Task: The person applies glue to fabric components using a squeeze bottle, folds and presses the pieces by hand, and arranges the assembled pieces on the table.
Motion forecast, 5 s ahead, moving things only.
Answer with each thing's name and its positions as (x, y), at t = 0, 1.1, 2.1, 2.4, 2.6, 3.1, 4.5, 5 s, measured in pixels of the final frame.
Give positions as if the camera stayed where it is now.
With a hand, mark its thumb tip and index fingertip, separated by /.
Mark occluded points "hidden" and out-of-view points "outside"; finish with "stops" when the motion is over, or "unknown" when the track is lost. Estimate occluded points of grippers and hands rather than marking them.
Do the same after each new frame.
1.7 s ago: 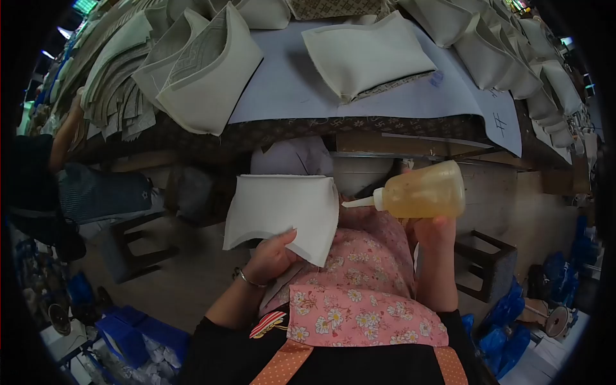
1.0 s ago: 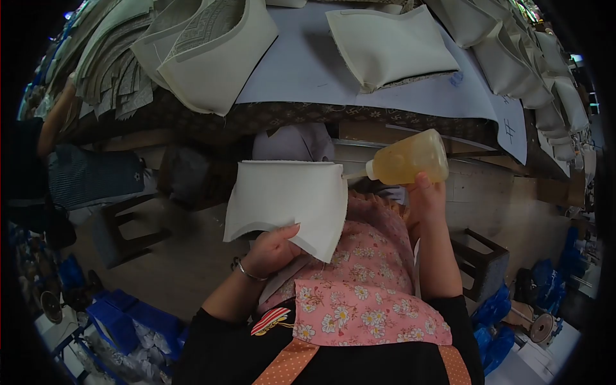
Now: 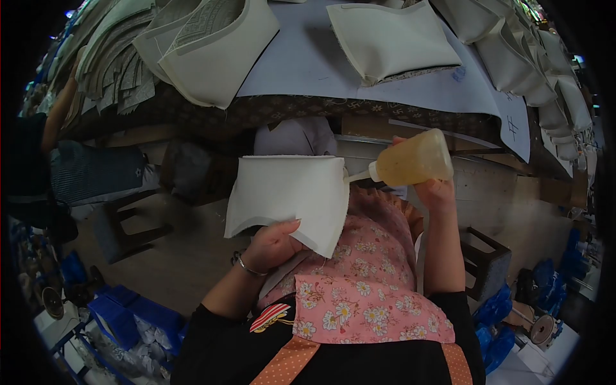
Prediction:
squeeze bottle of yellow glue: (412, 161) (412, 180) (428, 166) (418, 161) (420, 165) (422, 192) (518, 185) (562, 154)
white fabric pouch: (290, 199) (289, 197) (295, 196) (298, 197) (298, 197) (296, 196) (310, 185) (344, 255)
left hand: (295, 219)/(318, 204) (292, 221)/(318, 202) (291, 227)/(315, 193) (293, 228)/(319, 192) (293, 227)/(321, 193) (290, 226)/(317, 197) (284, 136)/(275, 147) (376, 215)/(361, 212)
right hand: (429, 186)/(416, 131) (438, 184)/(409, 164) (454, 180)/(426, 149) (442, 174)/(421, 144) (442, 179)/(424, 149) (449, 209)/(423, 169) (551, 230)/(522, 143) unknown

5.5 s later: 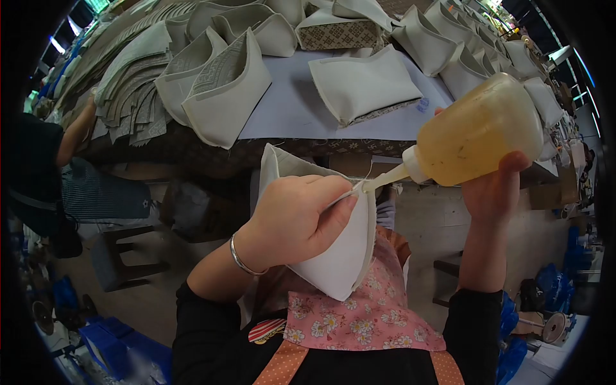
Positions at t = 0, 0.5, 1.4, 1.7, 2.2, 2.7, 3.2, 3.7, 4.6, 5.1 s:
squeeze bottle of yellow glue: (476, 133) (470, 183) (485, 128) (482, 153) (474, 192) (427, 205) (435, 192) (476, 205) (463, 185) (449, 204)
white fabric pouch: (329, 239) (338, 218) (339, 231) (345, 240) (351, 218) (326, 183) (344, 211) (326, 206) (322, 202) (324, 195)
left hand: (350, 201)/(336, 207) (338, 170)/(340, 174) (335, 185)/(326, 198) (339, 189)/(331, 204) (328, 165)/(331, 183) (256, 145)/(282, 131) (339, 242)/(351, 204) (294, 221)/(318, 189) stops
right hand: (530, 162)/(486, 105) (510, 213)/(473, 141) (542, 153)/(496, 98) unknown

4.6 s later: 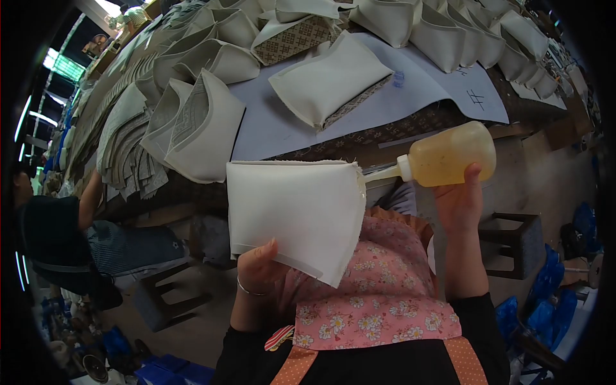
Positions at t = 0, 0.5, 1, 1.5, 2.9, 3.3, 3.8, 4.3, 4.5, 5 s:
squeeze bottle of yellow glue: (450, 156) (439, 181) (434, 213) (454, 173) (442, 193) (485, 166) (495, 93) (493, 104) (492, 109) (516, 144)
white fabric pouch: (296, 217) (293, 211) (290, 210) (294, 214) (301, 212) (322, 233) (325, 246) (331, 250) (334, 253) (335, 246)
left hand: (268, 244)/(289, 204) (267, 246)/(284, 205) (267, 250)/(281, 201) (255, 249)/(277, 203) (283, 288)/(288, 216) (301, 221)/(301, 205) (324, 184)/(331, 176) (336, 182)/(341, 178) (334, 175)/(337, 172) (340, 149)/(337, 150)
right hand: (481, 168)/(453, 138) (473, 183)/(441, 157) (466, 231)/(437, 181) (488, 181)/(450, 152) (481, 186)/(437, 163) (528, 174)/(478, 132) (567, 120)/(502, 48) unknown

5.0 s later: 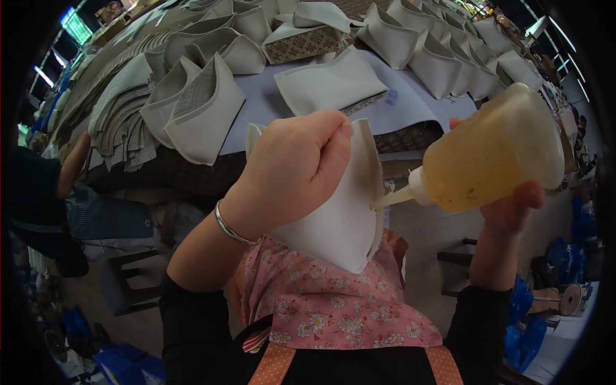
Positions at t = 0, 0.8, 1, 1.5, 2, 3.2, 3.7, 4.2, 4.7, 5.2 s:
squeeze bottle of yellow glue: (490, 152) (486, 221) (508, 195) (435, 182) (453, 185) (484, 234) (498, 160) (501, 164) (497, 217) (481, 208)
white fabric pouch: (332, 210) (328, 158) (336, 137) (334, 146) (334, 132) (483, 117) (483, 110) stops
white fabric pouch with black edge: (330, 82) (330, 82) (330, 82) (330, 82) (330, 82) (330, 82) (330, 82) (330, 82) (349, 91) (301, 121)
left hand: (345, 132)/(340, 135) (302, 74)/(309, 91) (276, 70)/(300, 67) (277, 113)/(304, 107) (311, 124)/(324, 104) (481, 110)/(487, 113) (461, 130)/(467, 107) (420, 151)/(432, 130) (326, 83)/(316, 74) (296, 139)/(297, 140)
right hand: (537, 192)/(500, 120) (508, 286)/(495, 165) (544, 211)/(495, 164) (456, 176)/(425, 169) (473, 184)/(442, 175) (493, 241)/(483, 226) (504, 168)/(491, 148) (508, 170)/(498, 153) (502, 221)/(492, 203) (493, 209)/(472, 190)

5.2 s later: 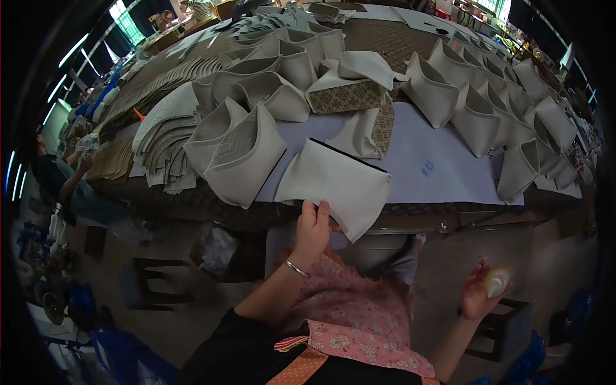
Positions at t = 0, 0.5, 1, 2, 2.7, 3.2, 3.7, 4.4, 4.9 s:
squeeze bottle of yellow glue: (497, 282) (475, 266) (465, 230) (462, 205) (454, 223) (434, 253) (460, 229) (468, 255) (502, 229)
white fabric pouch with black edge: (335, 187) (339, 188) (339, 223) (340, 224) (341, 223) (343, 222) (342, 223) (349, 203) (351, 262)
left hand: (328, 203)/(329, 203) (354, 206)/(361, 196) (331, 230)/(358, 226) (331, 232)/(357, 224) unknown
right hand: (509, 283)/(491, 263) (499, 282)/(476, 247) (478, 252)/(477, 208) (479, 209)/(466, 192) (475, 222)/(452, 211) (454, 260)/(439, 236) (482, 229)/(461, 215) (496, 257)/(469, 237) (535, 254)/(516, 201)

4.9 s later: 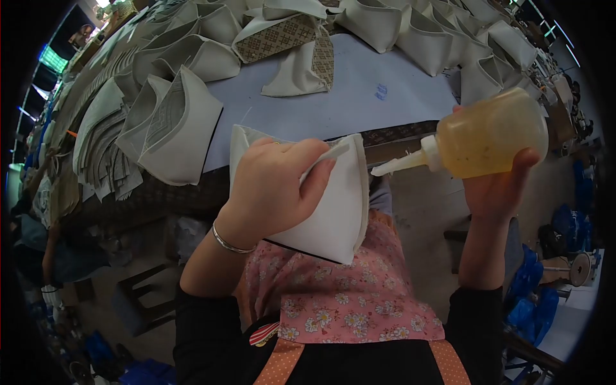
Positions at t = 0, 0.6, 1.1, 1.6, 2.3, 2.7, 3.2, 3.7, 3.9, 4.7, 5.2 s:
squeeze bottle of yellow glue: (490, 135) (475, 113) (472, 132) (484, 184) (501, 184) (481, 202) (472, 199) (472, 194) (467, 195) (422, 236) (470, 198)
white fabric pouch with black edge: (322, 207) (327, 213) (330, 218) (334, 200) (282, 151) (329, 173) (342, 201) (345, 203) (343, 203) (344, 192) (298, 144)
left hand: (323, 163)/(316, 165) (333, 177)/(322, 183) (332, 176)/(328, 176) (322, 152)/(324, 150) (220, 119)/(235, 112) (273, 193)/(276, 167) (335, 265)/(340, 209) (333, 267)/(340, 210) (334, 268)/(344, 211) (342, 257)/(349, 197) (322, 162)/(328, 144)
right hand: (539, 157)/(497, 105) (521, 139)/(482, 83) (513, 151)/(472, 95) (501, 230)/(494, 143) (535, 194)/(505, 152) (509, 226)/(488, 173) (498, 221)/(478, 175) (496, 214)/(480, 173) (495, 215)/(472, 171) (458, 262)/(426, 199) (498, 212)/(473, 176)

